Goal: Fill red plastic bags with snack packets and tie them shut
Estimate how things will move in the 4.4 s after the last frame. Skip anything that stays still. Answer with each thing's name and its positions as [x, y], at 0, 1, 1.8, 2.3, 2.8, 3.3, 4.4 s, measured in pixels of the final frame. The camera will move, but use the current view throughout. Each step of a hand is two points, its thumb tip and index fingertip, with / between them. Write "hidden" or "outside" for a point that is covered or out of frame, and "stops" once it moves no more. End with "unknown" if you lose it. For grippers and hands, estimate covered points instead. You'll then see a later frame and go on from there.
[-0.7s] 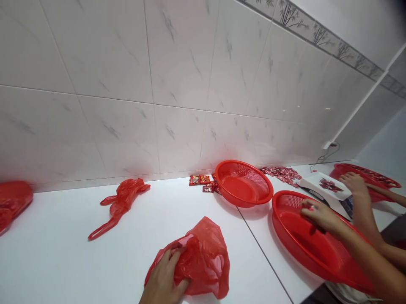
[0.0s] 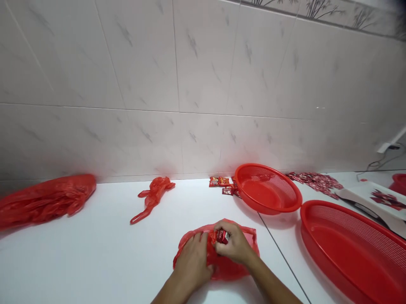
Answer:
red plastic bag: [217, 252] [208, 230] [211, 230] [213, 230] [213, 231] [212, 232] [209, 232]
handful of red snack packets: [221, 236] [218, 228] [217, 234] [217, 233] [215, 236] stops
left hand: [208, 266]/[211, 239] [200, 242]/[206, 236] [197, 237]/[202, 233] [194, 232]/[196, 227] [194, 232]/[196, 226] [187, 237]/[189, 221] [188, 229]/[185, 215]
right hand: [219, 244]/[215, 237] [214, 233]/[213, 217] [223, 224]/[219, 214] [220, 224]/[218, 217] [226, 219]/[225, 224] [221, 228]/[216, 222] [229, 226]/[225, 219]

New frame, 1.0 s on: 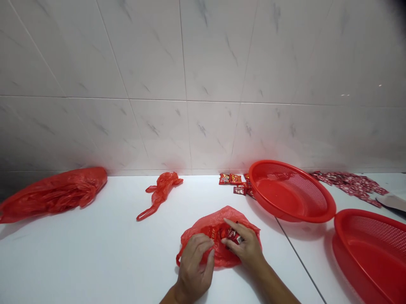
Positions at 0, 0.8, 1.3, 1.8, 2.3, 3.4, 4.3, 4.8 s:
handful of red snack packets: [228, 234] [228, 243] [227, 241] [225, 244] [222, 245] [226, 249] [225, 241] [224, 240]
left hand: [208, 252]/[216, 246] [205, 246]/[210, 243] [201, 239]/[204, 234] [201, 239]/[203, 232] [193, 242]/[196, 225] [195, 236]/[191, 218] [196, 242]/[195, 218] [194, 236]/[193, 215]
right hand: [224, 240]/[223, 221] [235, 232]/[231, 219] [232, 230]/[230, 222] [238, 226]/[237, 230] [233, 236]/[227, 228] [243, 235]/[238, 228] [255, 220]/[252, 213] [240, 246]/[251, 241]

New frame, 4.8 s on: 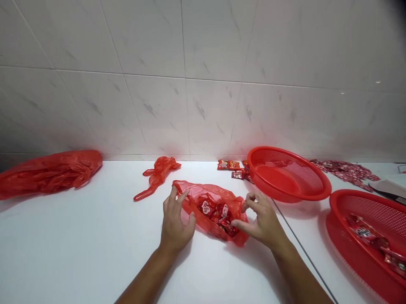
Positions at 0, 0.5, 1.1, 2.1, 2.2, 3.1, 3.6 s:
red plastic bag: [213, 211] [217, 208] [222, 202] [224, 224] [224, 223] [223, 214] [210, 214]
left hand: [189, 212]/[189, 191] [187, 204]/[186, 192] [184, 217]/[181, 192] [221, 185]/[222, 170] [215, 184]/[213, 162] [226, 203]/[230, 173] [212, 175]/[206, 196]
right hand: [235, 220]/[246, 216] [251, 192]/[249, 199] [247, 167]/[243, 153] [201, 193]/[201, 204] unknown

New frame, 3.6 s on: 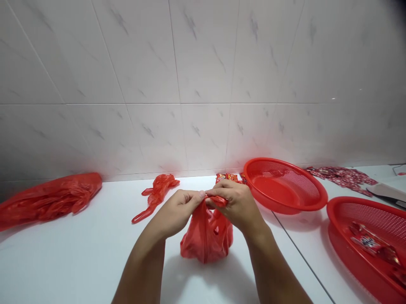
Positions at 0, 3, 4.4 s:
red plastic bag: [159, 191] [159, 191] [206, 206]
left hand: [207, 194]/[202, 215] [192, 226]/[183, 212] [188, 213]/[184, 210]
right hand: [205, 198]/[204, 200] [220, 211]/[219, 209] [238, 212]/[234, 207]

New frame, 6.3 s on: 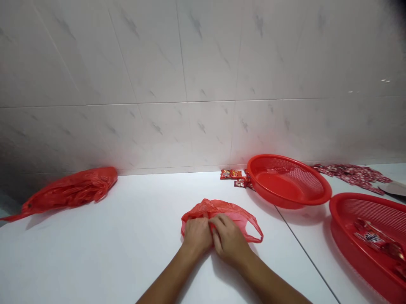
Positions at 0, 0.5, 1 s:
red plastic bag: [219, 215] [219, 228] [222, 225]
left hand: [213, 229]/[210, 233] [206, 212]/[206, 219] [225, 233]/[233, 224]
right hand: [219, 235]/[211, 231] [231, 254]/[222, 216] [235, 252]/[222, 216]

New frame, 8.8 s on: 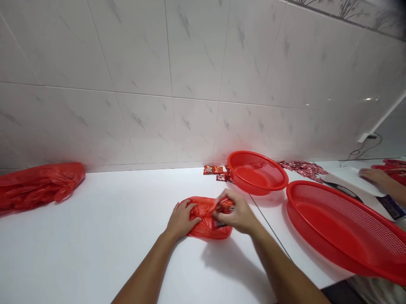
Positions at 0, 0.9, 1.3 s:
handful of red snack packets: [223, 211] [211, 205] [206, 207]
left hand: [198, 218]/[198, 205] [200, 224]/[193, 199] [200, 222]/[193, 198]
right hand: [215, 212]/[219, 206] [209, 202]/[209, 194] [214, 204]/[213, 191]

